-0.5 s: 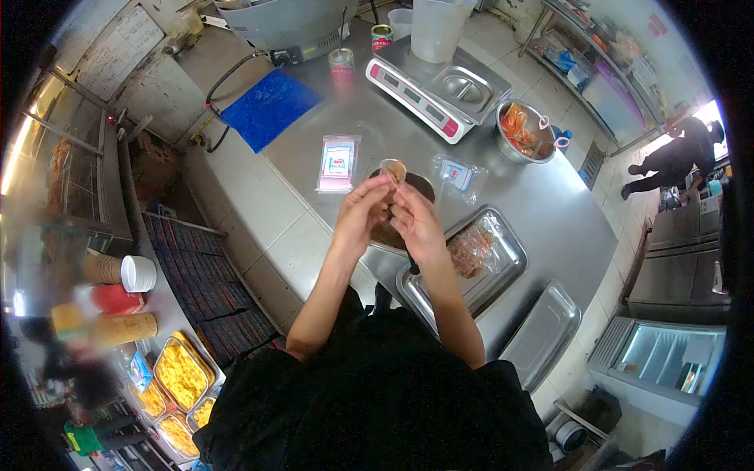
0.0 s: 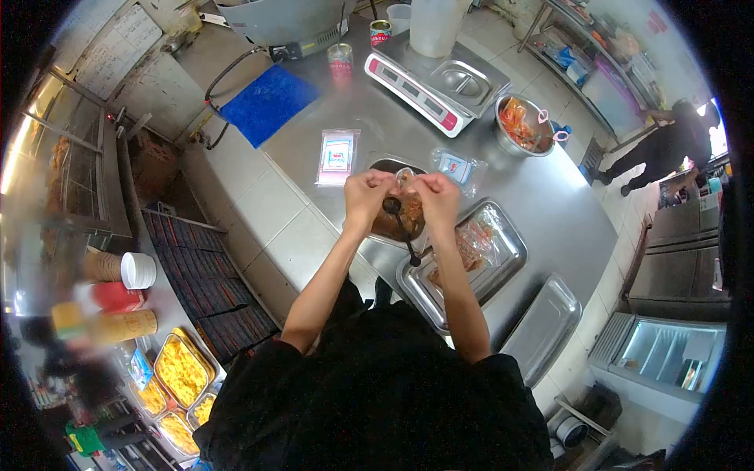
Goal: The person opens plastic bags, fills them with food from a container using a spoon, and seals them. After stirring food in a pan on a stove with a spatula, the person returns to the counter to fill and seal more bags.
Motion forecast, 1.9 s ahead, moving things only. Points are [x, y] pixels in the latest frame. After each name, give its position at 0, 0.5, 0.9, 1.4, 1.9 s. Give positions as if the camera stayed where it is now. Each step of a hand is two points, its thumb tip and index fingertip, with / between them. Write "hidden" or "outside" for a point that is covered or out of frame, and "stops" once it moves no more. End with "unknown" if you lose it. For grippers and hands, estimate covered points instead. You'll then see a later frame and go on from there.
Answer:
small clear zip bag of brown food: [405, 180] [426, 177] [443, 211] [444, 210] [440, 227]
left hand: [393, 178]/[395, 177] [404, 184]/[399, 175] [430, 208]/[430, 204] [426, 197]/[425, 194] [433, 201]/[431, 207]
right hand: [415, 179]/[416, 180] [438, 173]/[441, 176] [464, 197]/[467, 190] [472, 210]/[470, 201] [461, 224]/[460, 216]

